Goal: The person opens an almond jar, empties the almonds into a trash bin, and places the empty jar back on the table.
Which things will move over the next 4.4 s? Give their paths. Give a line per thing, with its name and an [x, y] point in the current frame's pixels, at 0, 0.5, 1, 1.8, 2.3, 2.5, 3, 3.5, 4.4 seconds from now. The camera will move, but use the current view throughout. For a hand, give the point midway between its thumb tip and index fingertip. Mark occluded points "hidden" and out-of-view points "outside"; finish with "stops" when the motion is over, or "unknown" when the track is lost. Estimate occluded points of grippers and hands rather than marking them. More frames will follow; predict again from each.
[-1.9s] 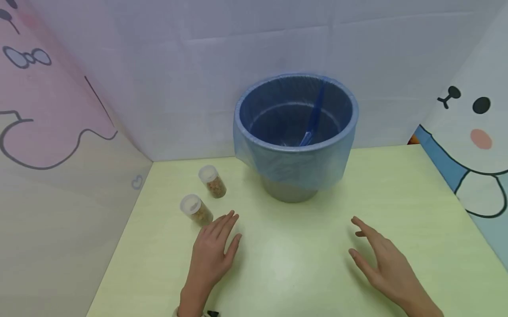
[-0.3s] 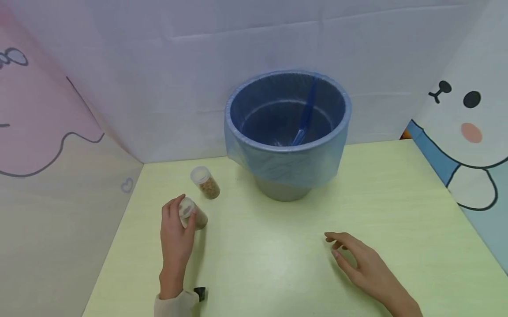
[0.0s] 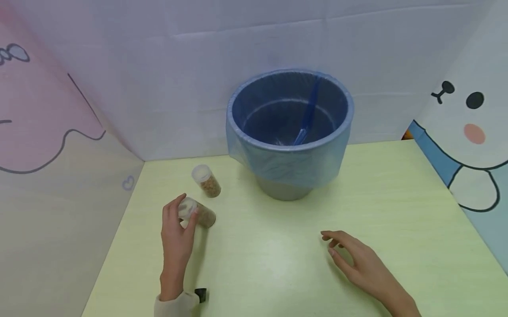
clear plastic almond jar: [199, 214] [220, 212] [247, 211] [280, 215] [293, 221] [296, 229] [299, 244] [296, 244] [300, 235]
round translucent jar lid: [187, 209] [200, 210] [227, 208] [256, 208] [268, 215] [273, 222] [271, 237] [274, 237] [278, 228]
left hand: [190, 203] [205, 201] [231, 202] [258, 203] [274, 212] [281, 217] [280, 231] [274, 231] [285, 224]
right hand: [323, 242] [313, 239] [304, 232] [296, 219] [296, 222] [296, 231] [296, 246] [292, 246] [296, 237]

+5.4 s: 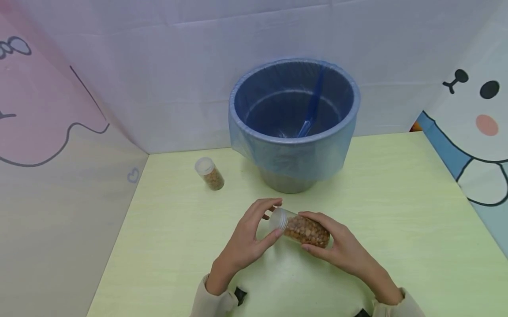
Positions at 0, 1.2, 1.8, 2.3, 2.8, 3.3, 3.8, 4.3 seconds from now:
left hand: [281, 216] [282, 219] [282, 222] [281, 222] [284, 225] stops

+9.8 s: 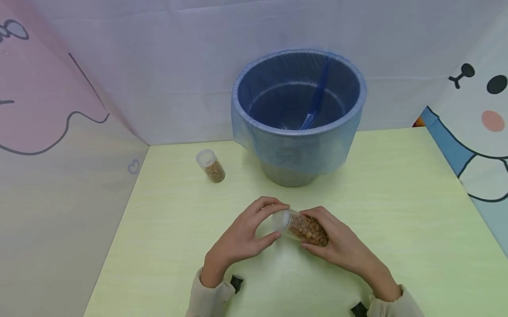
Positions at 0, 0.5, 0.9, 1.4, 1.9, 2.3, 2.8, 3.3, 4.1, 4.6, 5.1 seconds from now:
clear plastic almond jar: [303, 227] [303, 227] [305, 227] [307, 227] [309, 228] [310, 228] [309, 229] [311, 229] [311, 230] [314, 229] [329, 221]
round translucent jar lid: [280, 220] [281, 221] [282, 221] [279, 222] [278, 226] [278, 226] [276, 231] [276, 234] stops
left hand: [284, 222] [286, 222] [284, 222] [280, 225] [278, 229] [279, 228] [276, 231] [272, 233] [269, 233] [265, 229] [249, 203]
right hand: [299, 231] [300, 231] [301, 232] [304, 231] [307, 233] [307, 233] [306, 234] [307, 234] [308, 234] [311, 234] [326, 224]

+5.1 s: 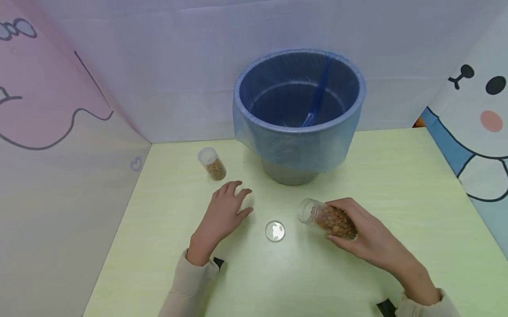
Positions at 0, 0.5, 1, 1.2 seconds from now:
clear plastic almond jar: [328, 218] [370, 187] [390, 139] [383, 121]
left hand: [250, 201] [235, 147] [231, 121] [237, 119]
right hand: [325, 222] [365, 193] [389, 148] [382, 132]

